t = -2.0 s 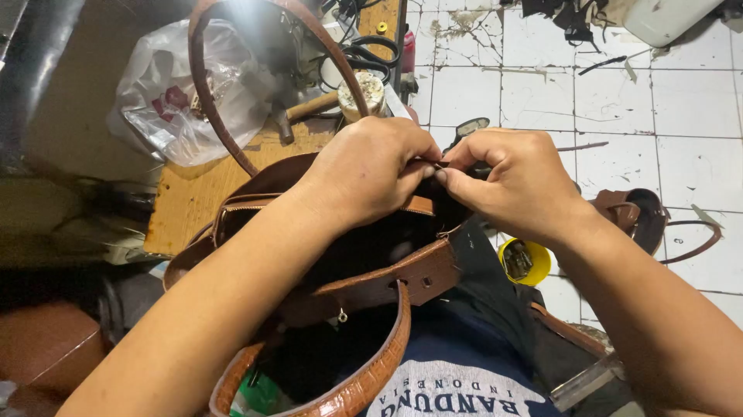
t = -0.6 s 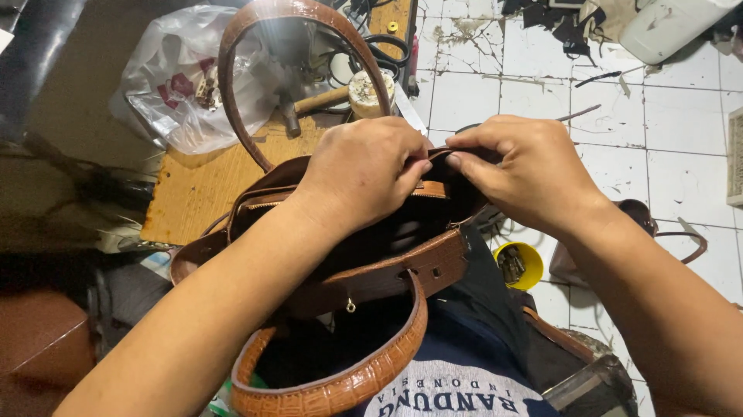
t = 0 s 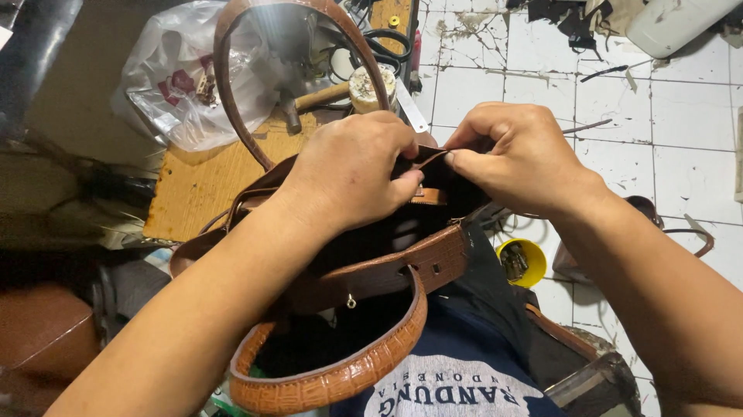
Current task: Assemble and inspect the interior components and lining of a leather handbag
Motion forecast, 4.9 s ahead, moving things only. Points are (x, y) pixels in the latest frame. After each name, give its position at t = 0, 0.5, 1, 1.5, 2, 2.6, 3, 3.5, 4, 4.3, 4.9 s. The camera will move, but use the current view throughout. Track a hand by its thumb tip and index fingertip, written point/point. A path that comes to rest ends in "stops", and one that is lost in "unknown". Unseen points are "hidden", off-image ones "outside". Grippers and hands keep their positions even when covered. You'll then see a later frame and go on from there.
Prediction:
left hand: (418, 174)/(406, 163) (411, 151)/(394, 153) (413, 143)/(392, 147) (412, 145)/(393, 148) (412, 156)/(402, 157) (274, 227)/(277, 189) (270, 247)/(276, 239) (242, 229)/(244, 208) (238, 228)/(243, 206) stops
right hand: (453, 154)/(448, 156) (452, 153)/(445, 140) (458, 149)/(444, 141) (443, 151)/(432, 140) (441, 146)/(439, 146) (451, 156)/(438, 146) (454, 153)/(443, 140) (449, 151)/(441, 135) (454, 164)/(443, 146) (450, 160)/(442, 148) (462, 174)/(439, 130)

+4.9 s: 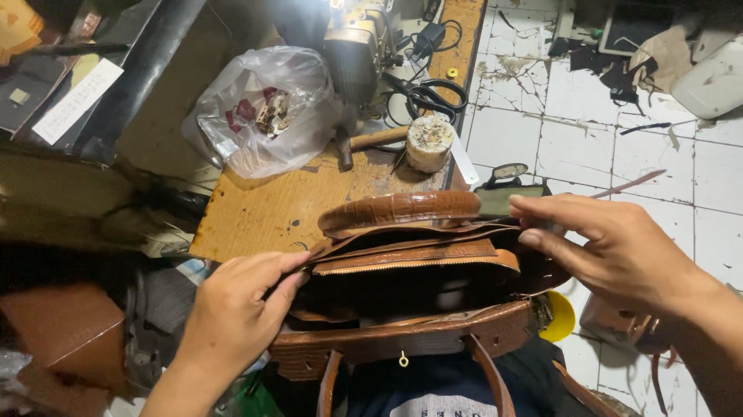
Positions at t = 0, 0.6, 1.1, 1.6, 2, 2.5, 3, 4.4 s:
brown leather handbag: (406, 297) (411, 296) (407, 295) (413, 282) (409, 285) (394, 299) (409, 309) (407, 296)
left hand: (300, 278)/(307, 257) (300, 276)/(305, 255) (289, 307)/(287, 261) (288, 291)/(287, 271) (274, 285)/(281, 278) (284, 297)/(281, 259) (494, 250)/(476, 257) (496, 244)/(483, 244)
right hand: (530, 250)/(511, 204) (566, 253)/(556, 229) (548, 251)/(544, 233) (561, 243)/(556, 226) (554, 237)/(555, 224) (531, 254)/(536, 241) (556, 256)/(537, 245) (493, 203)/(504, 213)

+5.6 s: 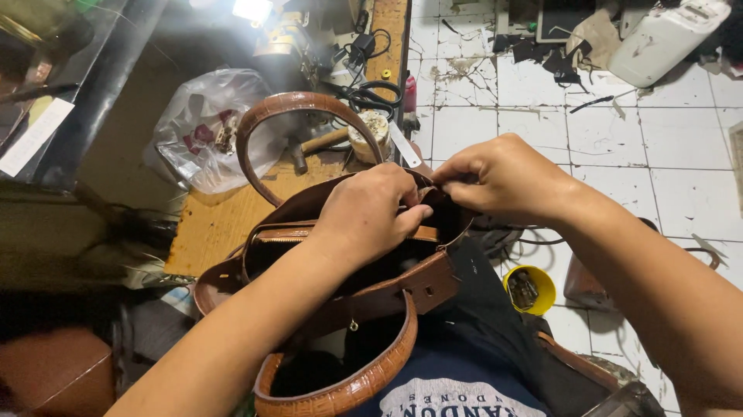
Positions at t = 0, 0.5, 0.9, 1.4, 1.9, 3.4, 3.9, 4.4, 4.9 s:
left hand: (420, 209)/(407, 209) (417, 200)/(405, 203) (424, 199)/(405, 199) (423, 191)/(405, 199) (420, 189)/(402, 198) (405, 197)/(400, 203) (408, 193)/(399, 179) (406, 191)/(403, 189) (403, 195)/(403, 184)
right hand: (452, 189)/(434, 180) (454, 187)/(431, 181) (452, 187)/(432, 182) (450, 187)/(428, 183) (448, 190)/(425, 184) (433, 190)/(425, 187) (439, 189)/(425, 181) (431, 191)/(420, 186) (426, 188)/(428, 192)

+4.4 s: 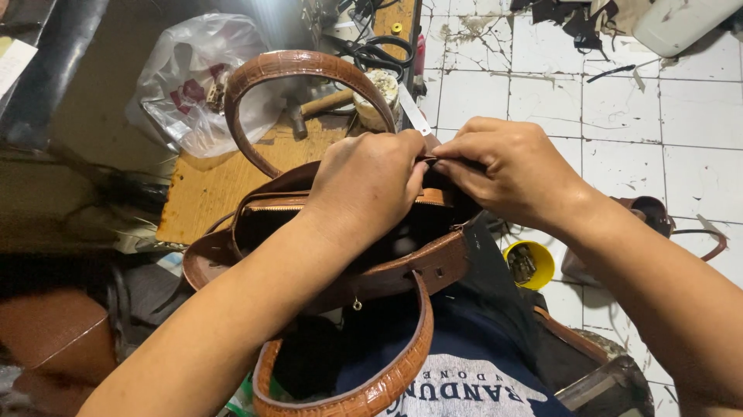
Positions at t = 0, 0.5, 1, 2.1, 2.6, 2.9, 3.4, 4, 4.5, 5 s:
brown leather handbag: (347, 243) (350, 245) (348, 244) (352, 248) (353, 235) (346, 237) (335, 227) (349, 243) stops
left hand: (418, 164)/(414, 161) (414, 167)/(415, 155) (399, 180)/(400, 151) (397, 167)/(396, 158) (273, 233)/(273, 203) (255, 223)/(259, 208) (243, 220)/(251, 206) (257, 233)/(255, 217) (251, 234)/(254, 208) (306, 299)/(315, 272)
right hand: (446, 164)/(434, 158) (440, 161)/(442, 165) (435, 158)/(429, 156) (432, 154)/(427, 156) (439, 159)/(435, 156) (444, 182)/(449, 165) (436, 180)/(404, 146) (444, 180)/(431, 160) (433, 178)/(420, 160) (428, 172)/(426, 157)

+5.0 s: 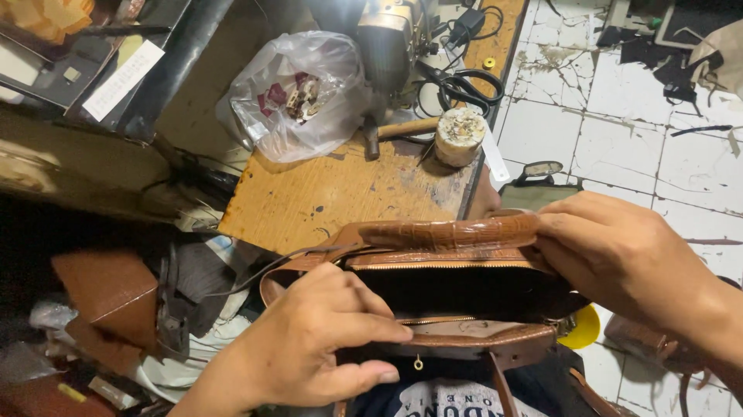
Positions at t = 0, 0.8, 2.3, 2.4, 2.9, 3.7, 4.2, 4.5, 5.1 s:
brown leather handbag: (424, 295) (439, 293) (467, 296) (467, 294) (452, 292) (452, 292) (449, 297) (456, 295) (455, 294)
left hand: (394, 366)/(407, 339) (370, 369)/(354, 376) (393, 270)/(387, 259) (392, 263)/(386, 255) (385, 253)/(392, 236) (385, 253)/(387, 232) (377, 261)/(381, 257) (388, 259)/(377, 253) (379, 256)/(380, 249)
right hand: (532, 245)/(531, 229) (533, 300)/(499, 220) (551, 246)/(556, 242) (550, 245)/(555, 239) (545, 243)/(539, 230) (551, 245)/(549, 237) (559, 241)/(580, 255) (557, 243)/(570, 247) (566, 240)/(589, 260)

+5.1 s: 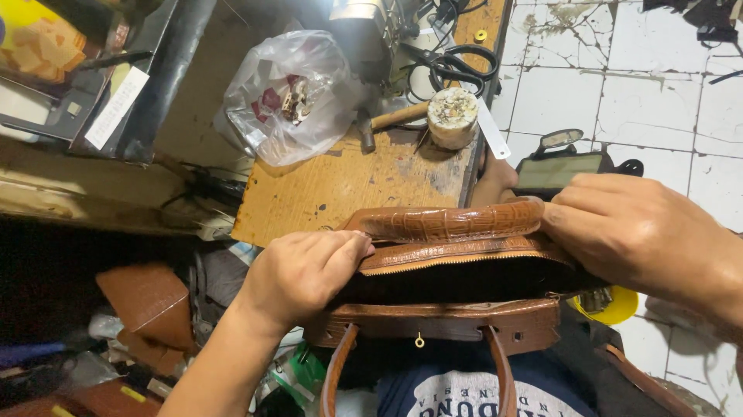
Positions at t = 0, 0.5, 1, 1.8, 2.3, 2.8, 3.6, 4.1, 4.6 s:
left hand: (361, 251)/(362, 245) (361, 247)/(360, 240) (359, 250)/(363, 239) (372, 247)/(369, 246) (368, 245)/(396, 218) (377, 247)/(397, 213) (385, 241)/(380, 238) (387, 241)/(364, 250) (385, 233)/(363, 249)
right hand: (550, 218)/(579, 236) (547, 226)/(573, 236) (540, 237)/(556, 234) (543, 226)/(564, 232) (542, 236)/(510, 205) (534, 235)/(512, 204) (523, 224)/(513, 215) (528, 227)/(495, 198) (517, 221)/(511, 216)

